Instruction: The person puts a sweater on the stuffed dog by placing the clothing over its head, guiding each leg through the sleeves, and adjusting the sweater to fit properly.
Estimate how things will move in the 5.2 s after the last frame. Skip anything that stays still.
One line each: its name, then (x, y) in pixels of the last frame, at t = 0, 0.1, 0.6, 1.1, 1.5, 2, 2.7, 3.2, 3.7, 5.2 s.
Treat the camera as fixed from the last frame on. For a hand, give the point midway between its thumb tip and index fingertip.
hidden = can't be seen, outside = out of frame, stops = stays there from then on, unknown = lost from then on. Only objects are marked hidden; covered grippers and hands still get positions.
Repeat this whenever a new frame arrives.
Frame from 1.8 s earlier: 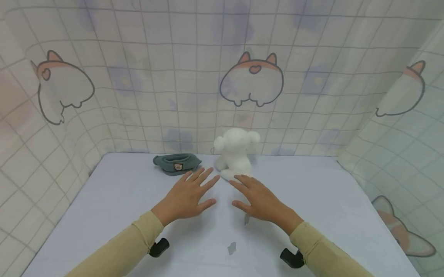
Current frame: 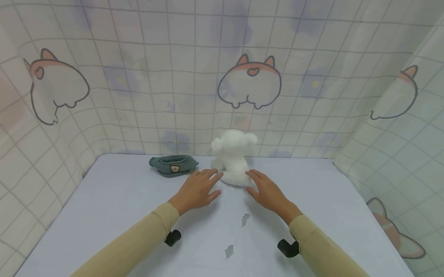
left hand: (221, 180) (222, 180) (224, 179) (226, 177) (225, 174) (226, 172) (229, 171) (233, 172) (228, 168) (227, 162)
right hand: (244, 178) (244, 178) (244, 174) (244, 170) (242, 167) (239, 165) (237, 164) (240, 159) (245, 159) (237, 168)

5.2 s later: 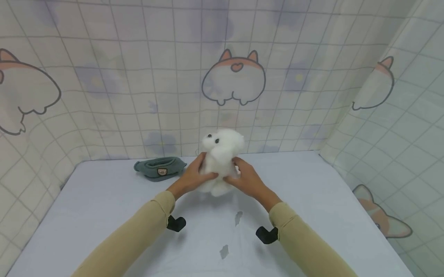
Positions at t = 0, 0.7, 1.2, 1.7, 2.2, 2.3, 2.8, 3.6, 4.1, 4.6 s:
white stuffed dog: (221, 160) (217, 155) (223, 156) (226, 158) (220, 160) (219, 162) (218, 168) (214, 176) stops
left hand: (215, 162) (212, 156) (210, 157) (216, 162) (214, 165) (213, 166) (211, 171) (209, 174) (198, 176) (185, 172)
right hand: (226, 167) (221, 161) (223, 161) (228, 161) (224, 163) (223, 164) (220, 172) (219, 183) (222, 178) (222, 177)

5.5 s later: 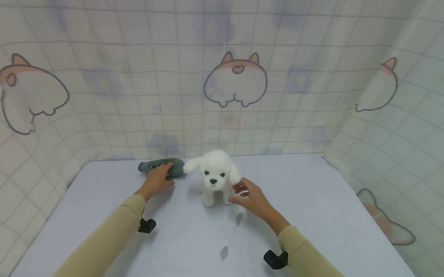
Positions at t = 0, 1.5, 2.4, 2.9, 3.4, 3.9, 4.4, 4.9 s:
small green sweater with patch: (163, 166) (175, 158) (188, 145) (203, 143) (214, 145) (218, 149) (214, 155) (213, 156)
left hand: (176, 171) (177, 157) (189, 145) (204, 142) (218, 146) (226, 151) (211, 143) (209, 148)
right hand: (229, 191) (232, 155) (220, 151) (218, 144) (226, 136) (224, 137) (225, 139) (223, 144)

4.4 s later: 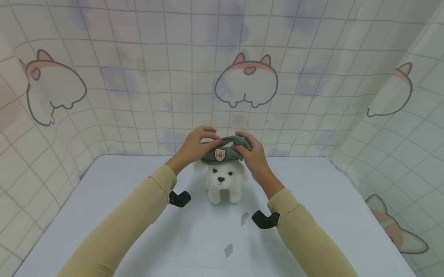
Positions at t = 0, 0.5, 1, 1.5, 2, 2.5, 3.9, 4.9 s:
small green sweater with patch: (224, 152) (224, 154) (223, 160) (222, 167) (223, 177) (224, 181) (225, 186) (223, 191)
left hand: (220, 142) (218, 147) (215, 151) (218, 156) (220, 161) (221, 166) (221, 172) (217, 173)
right hand: (234, 139) (232, 144) (231, 148) (229, 154) (228, 161) (229, 164) (232, 167) (231, 169)

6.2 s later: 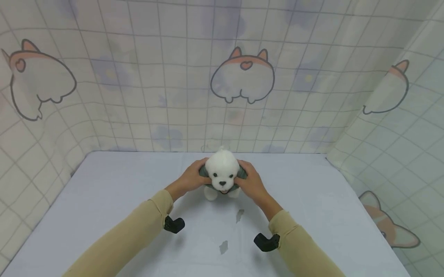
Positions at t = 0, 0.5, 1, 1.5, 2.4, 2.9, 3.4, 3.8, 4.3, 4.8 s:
small green sweater with patch: (223, 190) (225, 191) (225, 189) (224, 189) (224, 187) (224, 187) (225, 185) (232, 179) stops
left hand: (215, 168) (215, 168) (214, 169) (213, 168) (223, 155) (226, 157) (220, 151) (216, 156) (211, 171) (204, 179)
right hand: (233, 168) (234, 169) (234, 170) (233, 171) (232, 179) (232, 180) (232, 180) (244, 171) (243, 167) (234, 171)

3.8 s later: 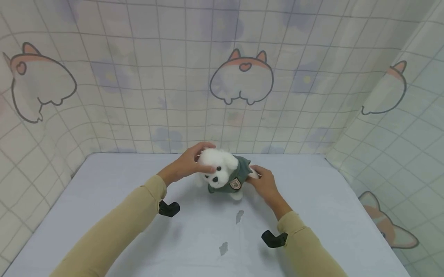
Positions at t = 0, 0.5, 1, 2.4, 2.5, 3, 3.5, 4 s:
white stuffed dog: (224, 173) (227, 177) (222, 184) stops
small green sweater with patch: (234, 178) (234, 178) (234, 178) (229, 187) (229, 187) (229, 185) (226, 186) (225, 186)
left hand: (215, 157) (211, 172) (204, 180) (221, 171) (219, 171) (223, 171) stops
right hand: (243, 172) (242, 168) (234, 172) (238, 171) (238, 171) (238, 171) (238, 172) (242, 171)

